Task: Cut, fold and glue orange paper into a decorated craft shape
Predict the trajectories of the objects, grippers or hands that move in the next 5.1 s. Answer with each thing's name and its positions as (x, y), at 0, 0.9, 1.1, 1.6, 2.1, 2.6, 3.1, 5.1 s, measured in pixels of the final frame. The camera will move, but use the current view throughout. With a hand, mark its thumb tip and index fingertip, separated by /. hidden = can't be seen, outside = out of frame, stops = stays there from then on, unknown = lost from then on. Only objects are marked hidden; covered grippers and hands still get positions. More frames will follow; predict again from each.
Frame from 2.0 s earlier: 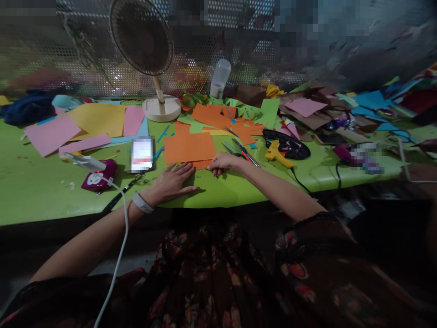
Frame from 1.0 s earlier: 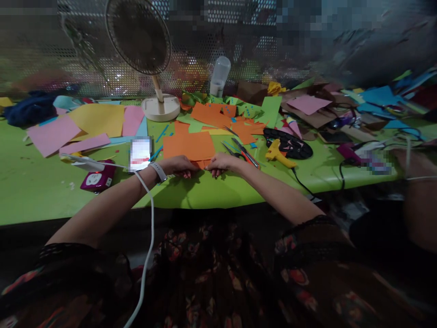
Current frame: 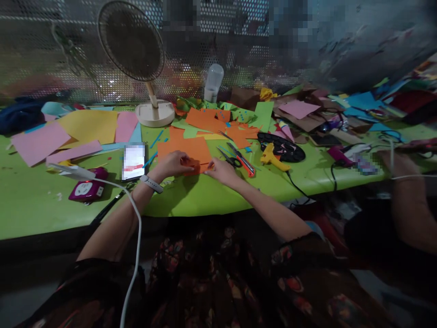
folded orange paper shape: (198, 166) (197, 153) (198, 152) (198, 151) (197, 154) (203, 157) (202, 161) (204, 163)
left hand: (194, 169)/(189, 163) (199, 150)/(198, 153) (200, 152)/(196, 157) (200, 152)/(193, 159) (198, 152)/(197, 155) (203, 158)/(202, 158) (199, 155)/(198, 160) (205, 159)/(201, 163)
right hand: (203, 173)/(209, 168) (199, 149)/(204, 150) (199, 149)/(204, 148) (205, 150)/(201, 137) (203, 155)/(200, 152) (204, 149)/(204, 148) (202, 153)/(203, 154) (200, 152)/(203, 152)

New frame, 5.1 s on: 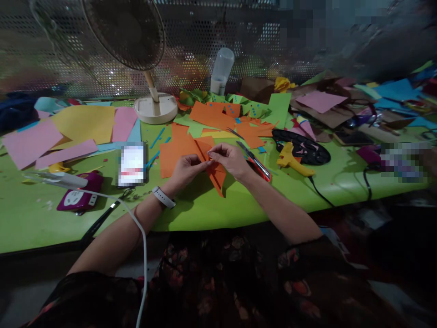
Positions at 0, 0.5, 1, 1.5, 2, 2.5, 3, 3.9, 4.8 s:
folded orange paper shape: (212, 167) (209, 163) (208, 161) (208, 161) (210, 164) (210, 164) (210, 165) (210, 164) (205, 155)
right hand: (207, 154)/(210, 153) (212, 150)/(215, 145) (204, 157)/(208, 157) (205, 155)/(209, 157) (209, 148)/(211, 156) (208, 149)/(214, 156) (205, 154)/(213, 160) (207, 151)/(213, 158) (208, 151)/(213, 150)

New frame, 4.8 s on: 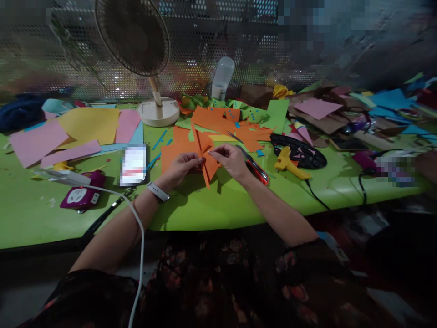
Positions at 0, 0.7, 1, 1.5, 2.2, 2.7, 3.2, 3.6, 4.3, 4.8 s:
left hand: (206, 160)/(201, 164) (201, 156)/(196, 161) (201, 156)/(196, 161) (200, 157)/(195, 163) (199, 158)/(192, 163) (199, 161)/(194, 164) (203, 159)/(194, 166) stops
right hand: (208, 153)/(213, 152) (207, 158)/(205, 152) (206, 159)/(207, 156) (208, 160)/(203, 158) (207, 164)/(204, 161) (208, 167)/(203, 166) (207, 168)/(202, 168) (208, 160)/(208, 162) (203, 161)/(212, 169) (203, 163)/(210, 170)

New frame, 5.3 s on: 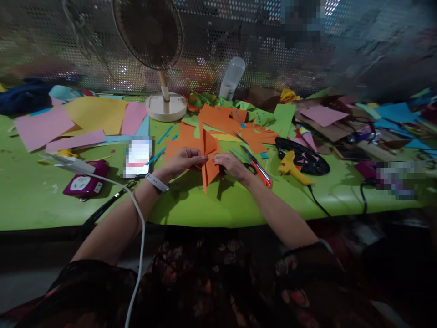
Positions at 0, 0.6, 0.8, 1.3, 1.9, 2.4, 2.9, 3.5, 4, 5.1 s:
folded orange paper shape: (208, 159) (206, 158) (206, 157) (205, 157) (204, 159) (210, 170) (211, 144) (203, 148) (194, 150) (198, 146)
left hand: (209, 160)/(202, 164) (206, 159)/(198, 162) (205, 157)/(197, 162) (205, 157)/(196, 161) (206, 162)/(201, 163) (200, 175)/(199, 175) (194, 130)/(196, 142) (207, 152)/(210, 153) (198, 144)/(199, 146) (205, 151)/(205, 151)
right hand: (212, 160)/(217, 166) (213, 161)/(218, 167) (214, 157)/(219, 165) (211, 164)/(213, 166) (211, 159)/(217, 163) (222, 153)/(222, 167) (215, 155)/(217, 156) (203, 167)/(206, 166) (210, 161)/(205, 151) (208, 156)/(212, 161)

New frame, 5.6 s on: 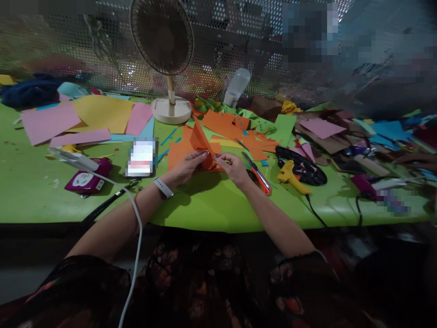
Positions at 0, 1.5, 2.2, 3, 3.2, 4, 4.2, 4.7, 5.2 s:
left hand: (211, 154)/(212, 157) (211, 159)/(211, 157) (208, 156)/(208, 155) (204, 154)/(203, 150) (206, 155)/(206, 153) (211, 157)/(210, 158) (210, 158)/(210, 157) stops

